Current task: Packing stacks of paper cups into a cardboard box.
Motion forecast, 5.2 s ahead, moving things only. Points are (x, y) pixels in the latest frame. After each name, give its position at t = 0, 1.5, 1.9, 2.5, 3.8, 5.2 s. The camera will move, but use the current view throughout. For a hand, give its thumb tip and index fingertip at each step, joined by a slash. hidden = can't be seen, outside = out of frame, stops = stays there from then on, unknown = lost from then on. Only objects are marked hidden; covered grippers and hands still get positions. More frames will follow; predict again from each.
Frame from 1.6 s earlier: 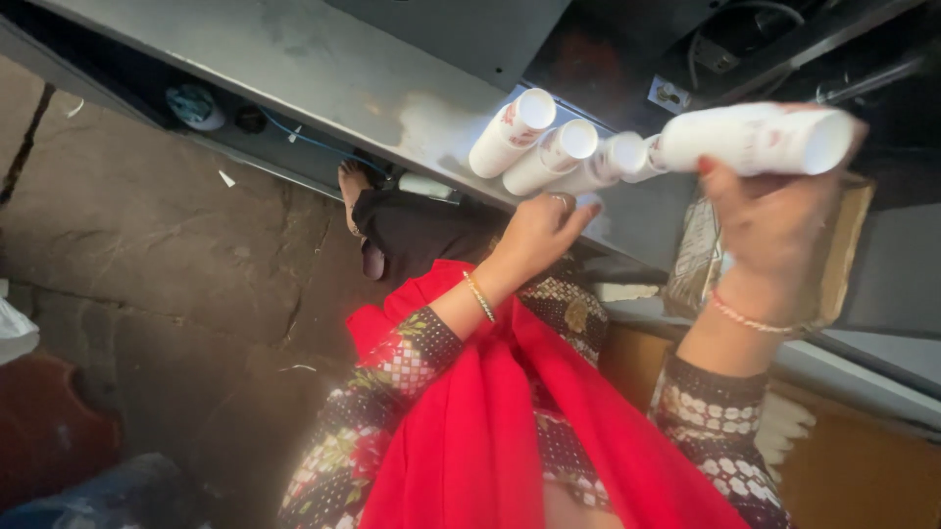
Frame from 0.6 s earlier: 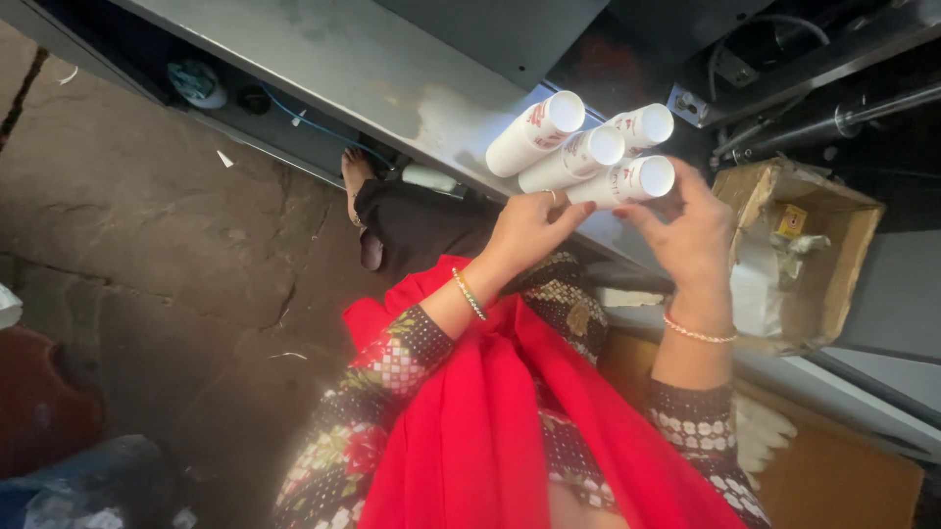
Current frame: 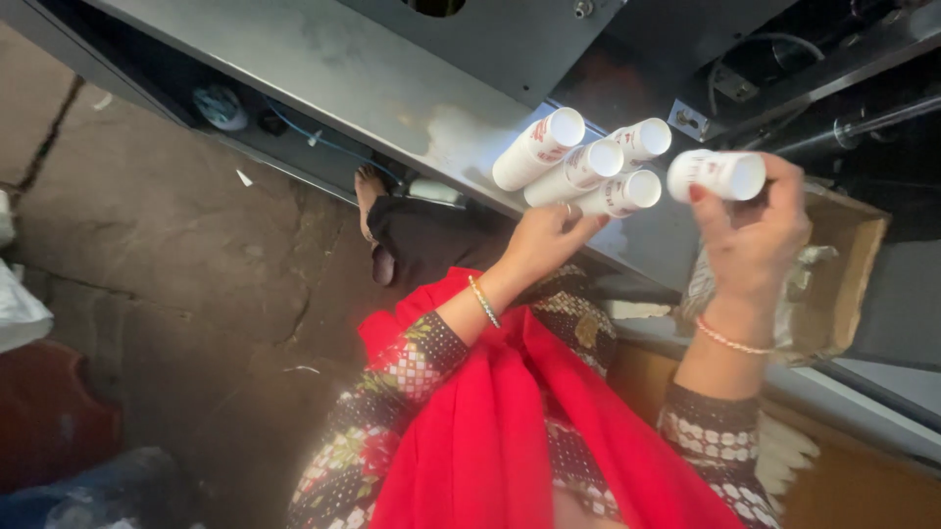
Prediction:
stack of white paper cups: (619, 194) (691, 155) stops
short stack of paper cups: (716, 175) (648, 143) stops
stack of white paper cups: hidden hidden hidden (669, 188) (700, 188) (548, 218)
left hand: (601, 218)/(577, 230) (604, 164)/(598, 163) (598, 167)/(589, 170) (558, 201)/(539, 181) (578, 218)/(574, 213) (527, 234)/(541, 214)

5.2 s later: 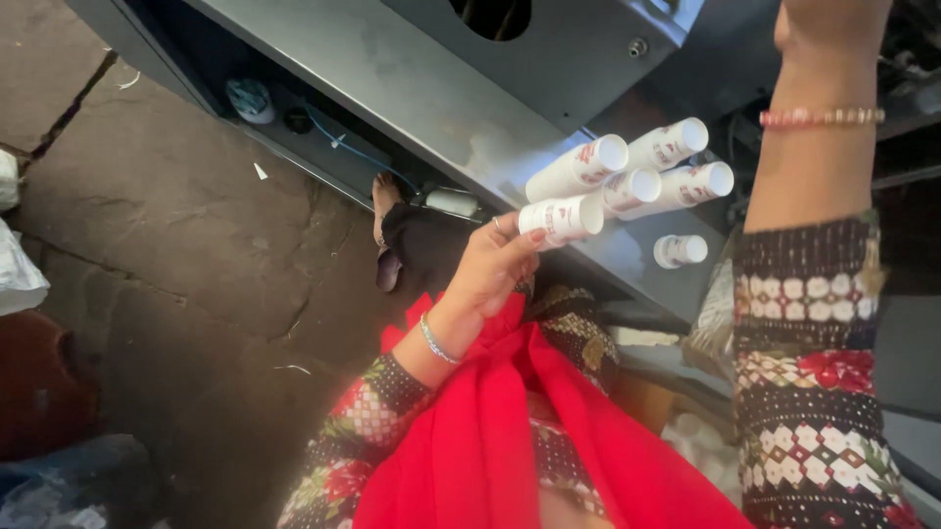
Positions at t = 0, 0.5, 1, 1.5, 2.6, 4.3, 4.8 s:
stack of white paper cups: (562, 220) (599, 237) hidden hidden hidden hidden hidden
stack of white paper cups: hidden (799, 185) (674, 210) (677, 216) (634, 194) (714, 114) (714, 114)
stack of white paper cups: hidden hidden hidden hidden (674, 234) (667, 167) (667, 167)
left hand: (542, 233)/(555, 217) (565, 241)/(579, 232) (563, 240)/(563, 253) (602, 227)/(588, 244) (572, 221)/(568, 223) (539, 219)/(540, 215) (589, 188)/(600, 187)
right hand: (755, 32)/(784, 22) (688, 200)/(692, 172) (599, 242)/(617, 216) (626, 251)/(638, 209) (630, 249)/(663, 224) unknown

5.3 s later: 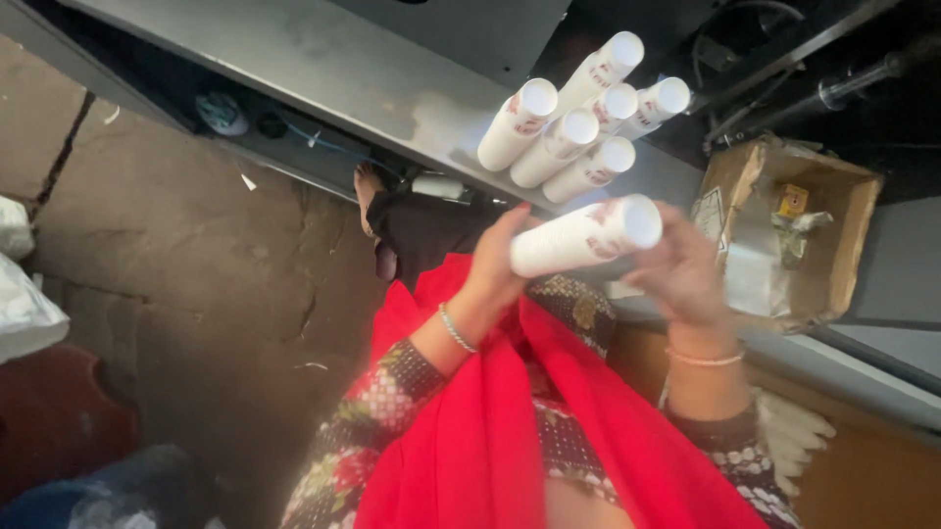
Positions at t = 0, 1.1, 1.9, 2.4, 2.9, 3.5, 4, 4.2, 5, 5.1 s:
stack of white paper cups: (585, 237) (625, 193) (625, 234) (633, 221) (640, 153) stops
clear plastic sleeve: hidden hidden hidden hidden hidden (680, 169) (633, 264) (640, 276) (647, 288) (644, 307)
left hand: (522, 206)/(542, 221) (585, 216)/(570, 235) (571, 230)/(559, 241) (580, 240)/(568, 250) (517, 247)/(517, 255) (512, 245)/(515, 253) (622, 222)/(620, 218) (617, 227)/(611, 229) (596, 240)/(593, 244) (607, 247)/(615, 235)
right hand: (608, 275)/(615, 217) (597, 215)/(628, 165) (585, 258)/(608, 231) (582, 258)/(607, 238) (676, 193)/(668, 182) (695, 138)/(689, 137) (683, 266)/(679, 260) (681, 279)/(678, 274) (710, 267)/(667, 267) (663, 247)/(628, 244)

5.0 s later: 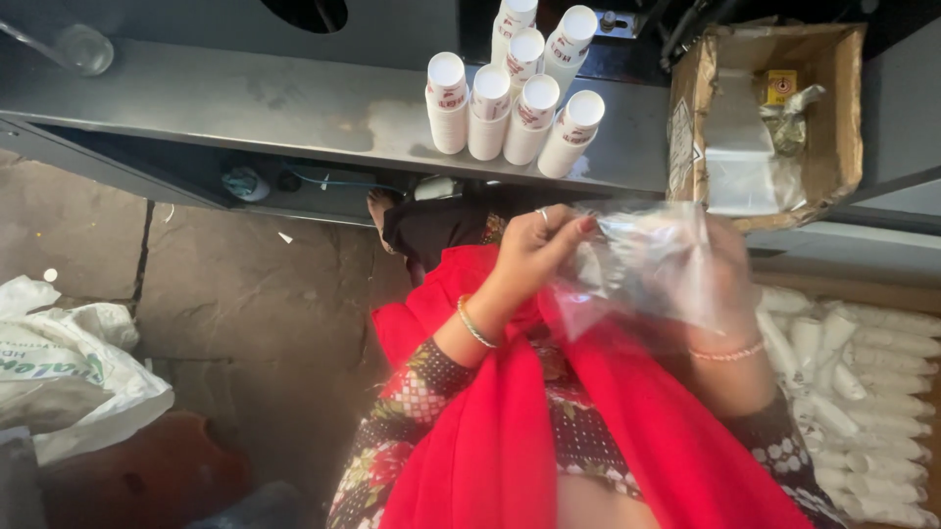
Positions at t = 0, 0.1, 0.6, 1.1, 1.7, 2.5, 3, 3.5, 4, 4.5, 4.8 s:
stack of white paper cups: (531, 119) (531, 119) (531, 119) (531, 119) (531, 119) (531, 119) (531, 119) (531, 119) (531, 119) (583, 167) (535, 246)
stack of white paper cups: (570, 134) (570, 134) (570, 134) (570, 134) (561, 208) hidden hidden hidden hidden hidden hidden
clear plastic sleeve: (641, 267) (641, 287) (609, 292) (593, 190) (542, 258) hidden hidden hidden hidden hidden hidden
clear plastic sleeve: hidden hidden hidden hidden hidden (448, 250) (498, 224) (644, 261) (666, 298) (636, 204) (538, 251)
left hand: (585, 226)/(584, 231) (594, 231)/(601, 218) (603, 260)/(583, 265) (552, 156)/(560, 152) (517, 170)/(519, 166) (408, 240)/(404, 239) (426, 221)/(427, 224) (551, 242)/(562, 217) (613, 269)/(590, 281) (531, 180)/(536, 180) (494, 229)/(496, 226)
right hand: (695, 237)/(652, 243) (648, 223)/(613, 225) (601, 244)/(606, 243) (609, 98)/(615, 93) (546, 159)/(545, 157) (534, 184)/(542, 166) (491, 251)/(489, 257) (572, 259)/(565, 249) (613, 252)/(619, 253) (588, 124)/(594, 122) (529, 187)/(527, 183)

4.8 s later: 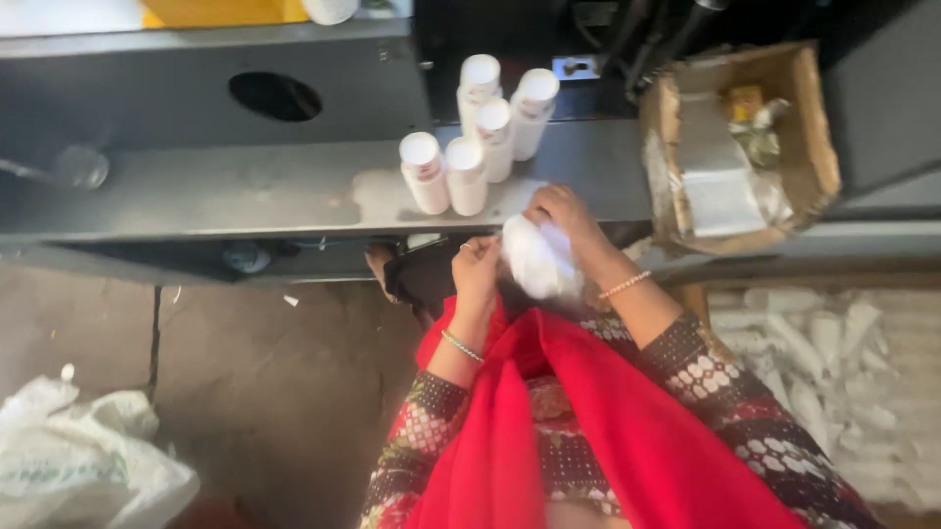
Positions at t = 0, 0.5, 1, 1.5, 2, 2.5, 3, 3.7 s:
stack of white paper cups: (538, 257) outside outside outside outside hidden hidden hidden
clear plastic sleeve: (541, 262) outside outside outside outside hidden hidden hidden
left hand: (497, 243)/(498, 240) (749, 248)/(752, 252) (873, 435)/(878, 429) (838, 454)/(837, 448) (781, 426)/(770, 412) (753, 382)/(745, 380) (728, 373)/(724, 374) (803, 365)/(796, 358)
right hand: (533, 204)/(532, 200) (810, 234)/(822, 220) (860, 488)/(913, 496) outside (764, 499)/(758, 501) (711, 447)/(711, 450) (695, 321)/(705, 310) outside

